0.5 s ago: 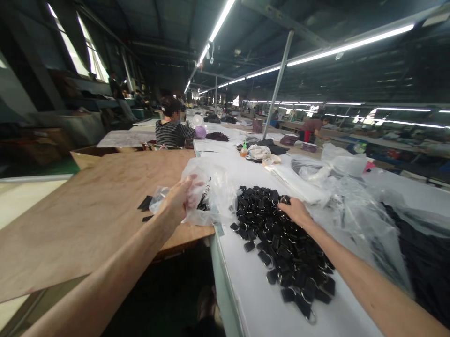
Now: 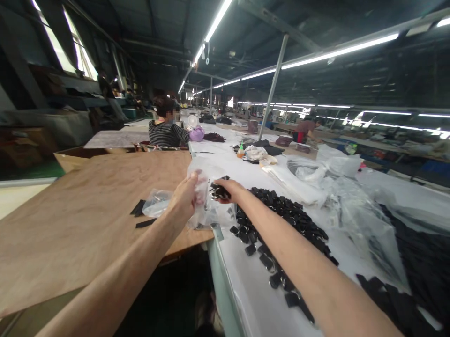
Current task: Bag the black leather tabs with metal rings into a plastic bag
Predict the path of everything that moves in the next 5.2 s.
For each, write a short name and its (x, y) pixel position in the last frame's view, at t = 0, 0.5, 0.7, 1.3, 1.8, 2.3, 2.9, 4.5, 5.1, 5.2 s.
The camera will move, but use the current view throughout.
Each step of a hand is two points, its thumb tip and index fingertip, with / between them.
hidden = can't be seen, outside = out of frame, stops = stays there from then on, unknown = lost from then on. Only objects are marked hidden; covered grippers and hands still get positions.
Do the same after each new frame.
clear plastic bag: (198, 198) (196, 192) (198, 192) (199, 199) (184, 198) stops
pile of black tabs with metal rings: (285, 234) (285, 234) (285, 234) (285, 234) (285, 234) (289, 228) (282, 221) stops
small handful of black ringed tabs: (258, 200) (227, 198) (204, 199) hidden hidden hidden hidden hidden hidden hidden
large handful of black ringed tabs: hidden hidden hidden hidden hidden (304, 254) (309, 244) (195, 204) hidden hidden
left hand: (198, 175)/(203, 172) (194, 176)/(199, 174) (191, 175)/(195, 173) (177, 194)/(172, 178) outside/(276, 260) (312, 289)/(284, 233) (301, 226)/(294, 219) (190, 179)/(193, 183) (251, 223)/(241, 213) (254, 218)/(237, 207)

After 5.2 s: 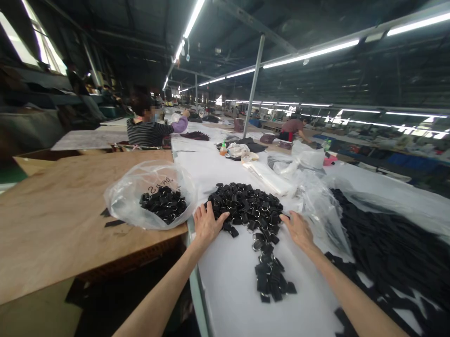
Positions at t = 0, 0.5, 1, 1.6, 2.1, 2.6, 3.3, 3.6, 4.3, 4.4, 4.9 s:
large handful of black ringed tabs: hidden hidden (249, 211) (256, 211) (250, 195) (163, 186) hidden hidden hidden hidden hidden
left hand: (226, 212)/(211, 202) (232, 204)/(215, 195) (242, 201)/(232, 194) (253, 199)/(251, 197) (247, 187)/(245, 189) (160, 176)/(161, 173) (166, 177)/(169, 180) (225, 231)/(226, 226) (219, 188)/(213, 188) (219, 186)/(213, 186) (220, 180)/(224, 187)
right hand: (283, 215)/(288, 214) (273, 220)/(283, 219) (261, 204)/(264, 201) (260, 197)/(256, 199) (253, 183)/(252, 184) (169, 169)/(168, 174) (192, 186)/(194, 190) (279, 310)/(278, 252) (258, 214)/(261, 207) (261, 200)/(261, 198) (245, 186)/(245, 187)

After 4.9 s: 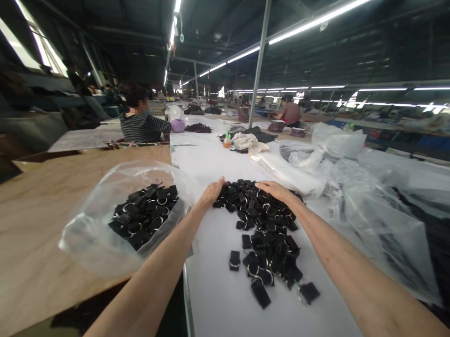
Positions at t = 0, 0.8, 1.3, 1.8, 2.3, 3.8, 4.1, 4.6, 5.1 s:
pile of black tabs with metal rings: (260, 225) (269, 252) (274, 267) (274, 267) (274, 243) (285, 275) (283, 271) (284, 282) (281, 269)
flat black strip: hidden hidden (233, 206) (248, 264) outside stops
left hand: (224, 179)/(230, 186) (226, 210)/(226, 201) (235, 228)/(231, 208) (272, 305)/(288, 297) (239, 212)/(234, 205) (256, 227)/(260, 225) (211, 204)/(221, 207) (206, 202)/(221, 205) (211, 204)/(220, 205)
right hand: (257, 185)/(257, 185) (281, 240)/(275, 241) (288, 245)/(280, 239) (303, 241)/(295, 235) (296, 185)/(289, 184) (249, 187)/(256, 181) (246, 213)/(240, 200) (282, 254)/(269, 250) (243, 177)/(248, 174)

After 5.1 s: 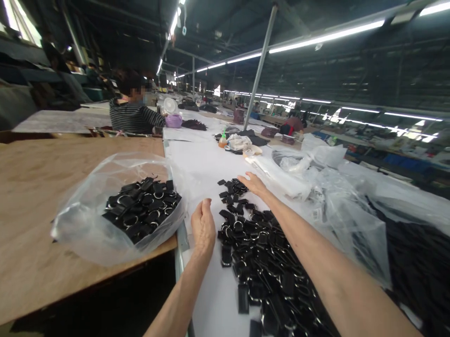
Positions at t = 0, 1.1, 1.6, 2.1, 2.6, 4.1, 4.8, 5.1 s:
pile of black tabs with metal rings: (269, 262) (274, 260) (261, 266) (282, 278) (282, 270) stops
flat black strip: (255, 329) (255, 329) (255, 329) (255, 329) (255, 329) outside outside outside
left hand: (208, 200)/(216, 202) (213, 200)/(221, 205) (209, 203)/(214, 199) (227, 210)/(233, 208) (212, 243)/(220, 236) unknown
right hand: (238, 177)/(242, 175) (254, 202)/(247, 198) (215, 199)/(213, 190) (260, 230)/(250, 234) outside unknown

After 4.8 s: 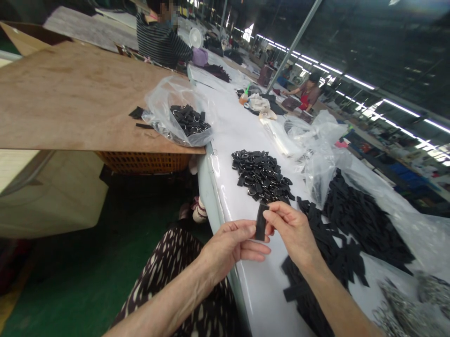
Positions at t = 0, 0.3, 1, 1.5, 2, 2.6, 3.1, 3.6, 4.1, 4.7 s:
pile of black tabs with metal rings: (262, 177) (262, 177) (262, 177) (262, 177) (262, 177) (263, 176) (265, 171) (260, 168) stops
large handful of black ringed tabs: hidden hidden hidden hidden hidden (260, 181) (262, 181) (267, 177) (283, 167) (209, 108)
left hand: (260, 226)/(266, 230) (258, 233)/(262, 232) (248, 227)/(249, 223) (256, 245)/(260, 242) (242, 170)/(240, 167) (252, 154)/(245, 151) (265, 160)/(263, 160) (270, 160)/(267, 159) (286, 155)/(286, 152) (206, 95)/(205, 93)
right hand: (263, 211)/(265, 215) (264, 218)/(262, 217) (261, 220)/(257, 212) (287, 239)/(291, 247) (298, 204)/(291, 202) (277, 187)/(288, 186) (274, 174)/(274, 172) (281, 163)/(275, 163) (296, 156)/(290, 156) (218, 91)/(212, 97)

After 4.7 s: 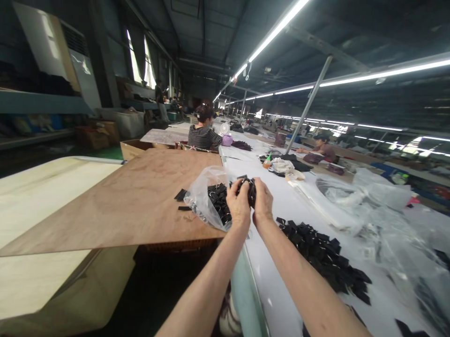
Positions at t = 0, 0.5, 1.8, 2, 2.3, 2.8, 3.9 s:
clear plastic bag: (214, 198) (218, 200) (215, 170) (213, 172) (221, 181) (221, 195) (209, 202)
left hand: (246, 183)/(244, 179) (222, 183)/(223, 181) (186, 120)/(187, 124) (186, 128)/(187, 132) (208, 153)/(204, 150) (199, 192)/(192, 180) (189, 202)/(182, 188)
right hand: (257, 179)/(250, 182) (239, 186)/(235, 186) unknown

